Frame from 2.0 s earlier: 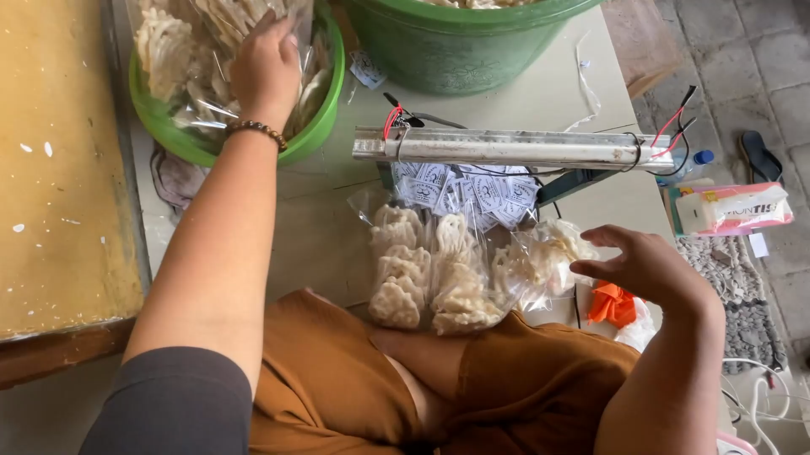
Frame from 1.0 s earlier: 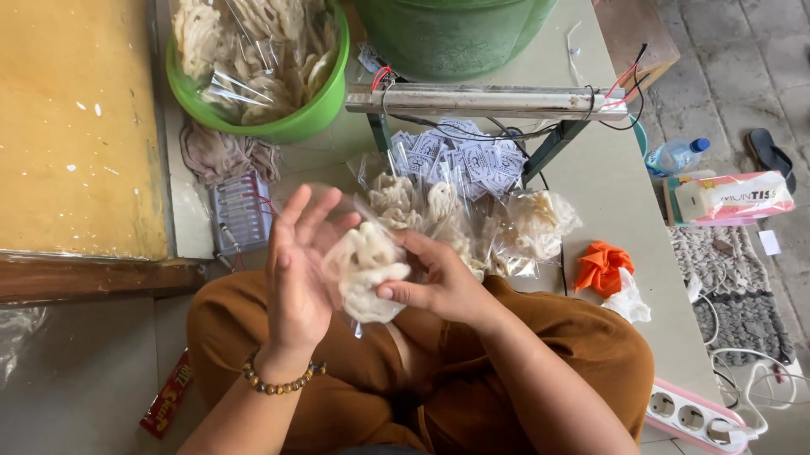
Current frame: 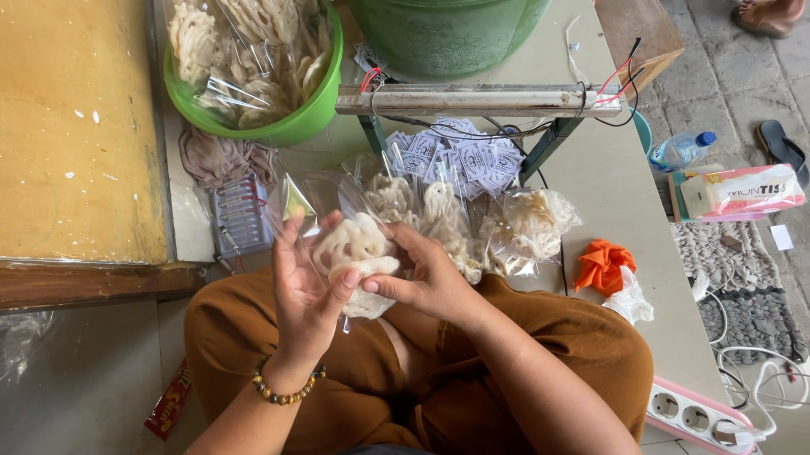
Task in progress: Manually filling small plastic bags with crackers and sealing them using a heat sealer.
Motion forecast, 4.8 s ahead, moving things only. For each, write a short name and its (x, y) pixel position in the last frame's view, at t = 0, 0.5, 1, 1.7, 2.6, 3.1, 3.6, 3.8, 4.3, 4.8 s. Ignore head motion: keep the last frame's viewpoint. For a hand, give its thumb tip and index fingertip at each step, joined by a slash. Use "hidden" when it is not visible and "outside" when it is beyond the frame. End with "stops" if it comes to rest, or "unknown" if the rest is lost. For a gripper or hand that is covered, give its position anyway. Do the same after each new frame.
clear bag of crackers: (354, 259) (355, 260) (361, 259) (370, 271) (373, 270) (367, 263) (370, 270) (369, 271) (373, 273) (375, 274)
left hand: (363, 275)/(301, 211) (357, 284)/(302, 214) (364, 294)/(330, 224) (366, 308)/(361, 253) (381, 306)/(353, 230) (381, 295)/(349, 230) (371, 296)/(352, 233) (370, 297)/(352, 234) (371, 294)/(361, 236) (372, 293)/(362, 237)
right hand: (360, 287)/(360, 237) (379, 295)/(371, 218) (387, 290)/(376, 223) (413, 294)/(396, 218) (413, 268)/(400, 249) (401, 258)/(392, 239) (422, 239)/(412, 239) (413, 256)/(400, 227) (412, 248)/(399, 243) (414, 248)/(400, 243)

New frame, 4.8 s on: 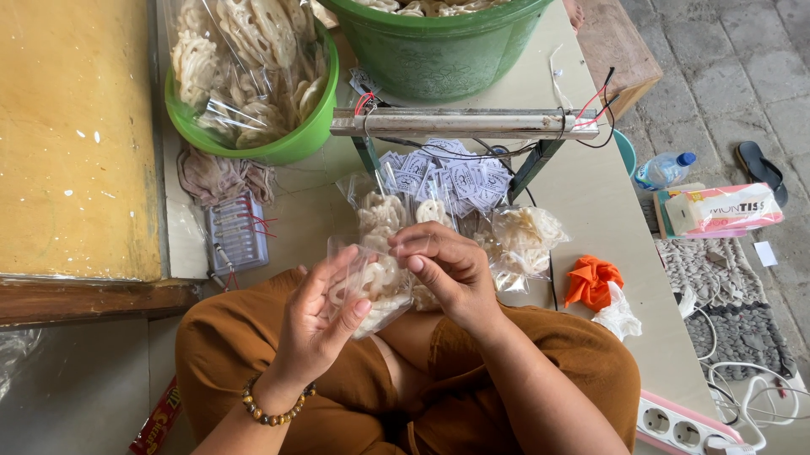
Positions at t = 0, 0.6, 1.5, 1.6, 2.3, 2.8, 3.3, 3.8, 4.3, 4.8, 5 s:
clear bag of crackers: (370, 287) (374, 287) (376, 286) (375, 286) (560, 272) (540, 272) stops
clear bag of crackers: hidden hidden hidden hidden hidden hidden (293, 72) (218, 79) (374, 276) stops
left hand: (367, 306)/(358, 251) (369, 306)/(357, 254) (369, 304)/(359, 253) (370, 303)/(359, 252) (278, 183)/(258, 148) (300, 123)/(292, 98) (304, 100)/(295, 65) (187, 88)/(161, 53) (345, 295)/(301, 255) (364, 311)/(328, 233) (366, 310)/(337, 240)
right hand: (407, 262)/(394, 257) (407, 263)/(396, 257) (407, 266)/(396, 258) (410, 265)/(397, 258) (575, 257)/(567, 247) (575, 258)/(561, 256) (588, 235)/(583, 230) (591, 228)/(582, 213) (386, 329)/(383, 227) (387, 325)/(374, 240) (398, 318)/(387, 239)

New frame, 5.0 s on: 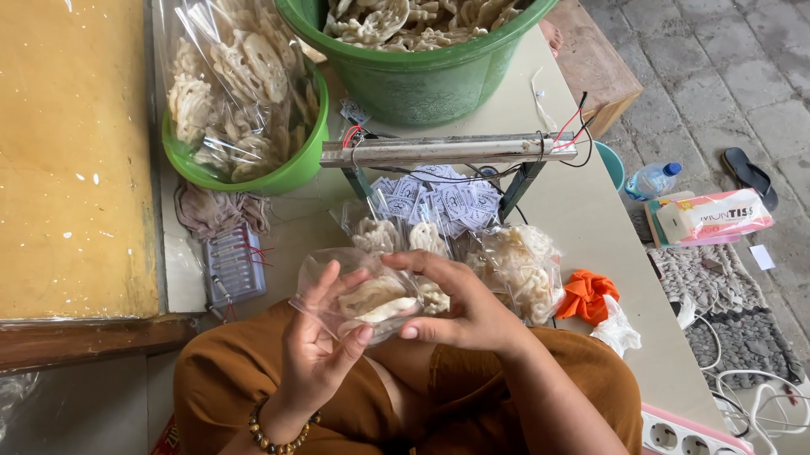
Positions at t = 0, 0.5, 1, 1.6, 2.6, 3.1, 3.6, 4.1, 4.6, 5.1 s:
clear bag of crackers: (371, 300) (384, 307) (388, 310) (485, 289) (570, 235) (577, 230) stops
clear bag of crackers: hidden hidden hidden hidden (232, 145) (232, 145) (232, 145) (240, 143) (201, 173) (372, 360)
left hand: (369, 332)/(338, 266) (380, 341)/(352, 265) (378, 336)/(358, 277) (375, 351)/(358, 274) (297, 250)/(283, 222) (297, 246)/(287, 222) (228, 169)/(205, 150) (225, 161)/(225, 164) (138, 213)/(133, 213) (363, 330)/(364, 321)
right hand: (401, 339)/(386, 262) (402, 331)/(388, 290) (404, 334)/(390, 299) (548, 284)/(532, 281) (578, 246)/(594, 246) (575, 242)/(601, 225) (582, 233)/(606, 221) (586, 232)/(605, 220) (699, 200)/(696, 187) (386, 338)/(384, 330)

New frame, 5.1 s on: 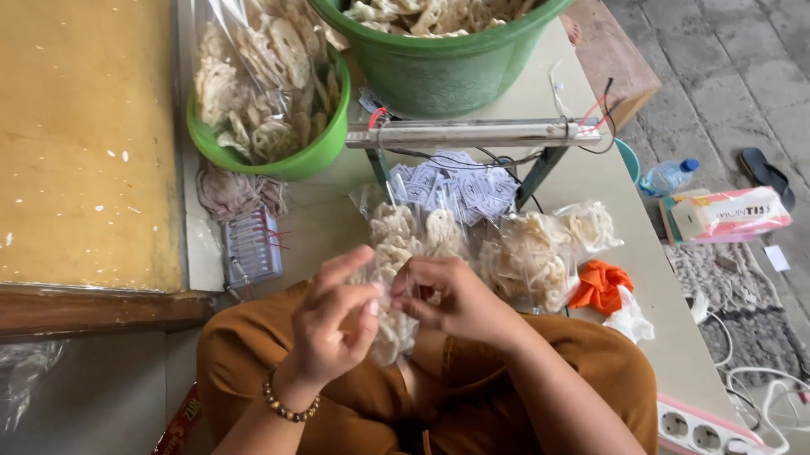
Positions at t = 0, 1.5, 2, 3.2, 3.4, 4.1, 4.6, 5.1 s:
clear bag of crackers: (390, 322) (371, 264) (362, 258) (353, 265) stops
clear bag of crackers: hidden hidden hidden (245, 48) (253, 81) (396, 215) (331, 222) (339, 225)
left hand: (378, 300)/(379, 291) (364, 281)/(360, 249) (348, 261)/(351, 229) (206, 36)/(195, 4) (207, 68)/(182, 34) (384, 240)/(369, 181) (331, 217)/(321, 194) (337, 229)/(352, 212)
right hand: (400, 310)/(398, 301) (386, 280)/(390, 275) (399, 258)/(390, 247) (378, 301)/(364, 291) (385, 280)/(375, 273) (406, 249)/(409, 221) (418, 222)/(415, 205) (415, 229)/(409, 215)

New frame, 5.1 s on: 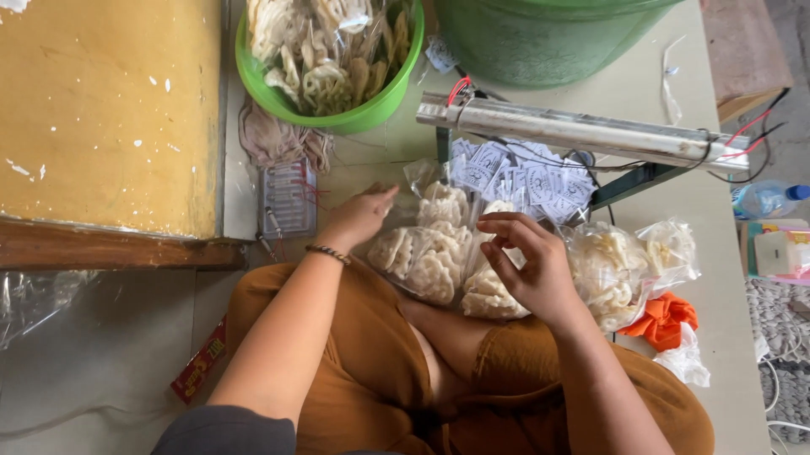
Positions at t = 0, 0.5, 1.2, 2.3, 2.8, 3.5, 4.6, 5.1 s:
clear bag of crackers: (344, 15) (344, 15) outside (470, 342) (487, 358) (420, 280) (341, 139) (396, 190)
left hand: (381, 206)/(399, 189) (347, 128)/(330, 91) (345, 4)/outside (449, 292)/(439, 203) (463, 380)/(503, 346) (445, 301)/(413, 222) (362, 154)/(328, 111) (374, 196)/(401, 170)
right hand: (481, 244)/(477, 227) (496, 243)/(487, 226) (495, 239)/(488, 224) (475, 275)/(466, 272) (530, 237)/(521, 234) (434, 326)/(452, 248) (482, 280)/(477, 242) (479, 266)/(474, 238)

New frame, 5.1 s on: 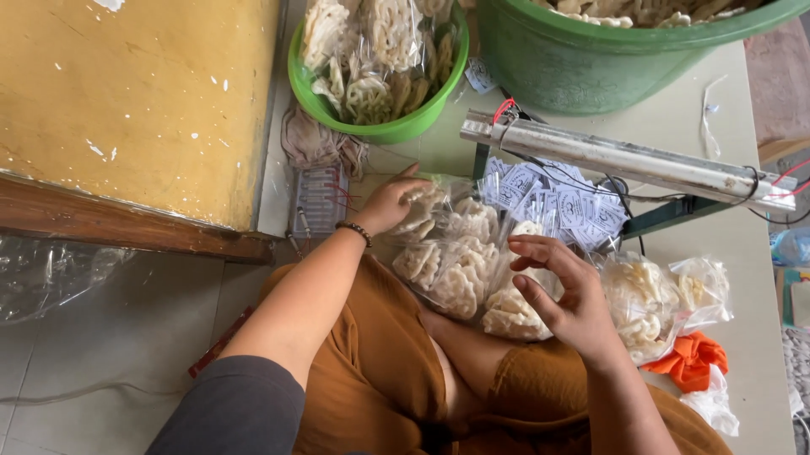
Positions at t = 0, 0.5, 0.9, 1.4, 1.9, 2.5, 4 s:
clear bag of crackers: (394, 32) (394, 32) (398, 39) (399, 26) (386, 234) (400, 224) (481, 273)
left hand: (405, 204)/(433, 180) (373, 78)/(379, 38) (390, 38)/(370, 1) (395, 29)/outside (359, 234)/(392, 195) (373, 201)/(404, 174) (474, 298)/(481, 252)
right hand: (511, 276)/(508, 248) (512, 276)/(504, 250) (507, 275)/(496, 249) (513, 276)/(500, 248) (511, 290)/(500, 262) (504, 291)/(495, 272) (516, 282)/(512, 278)

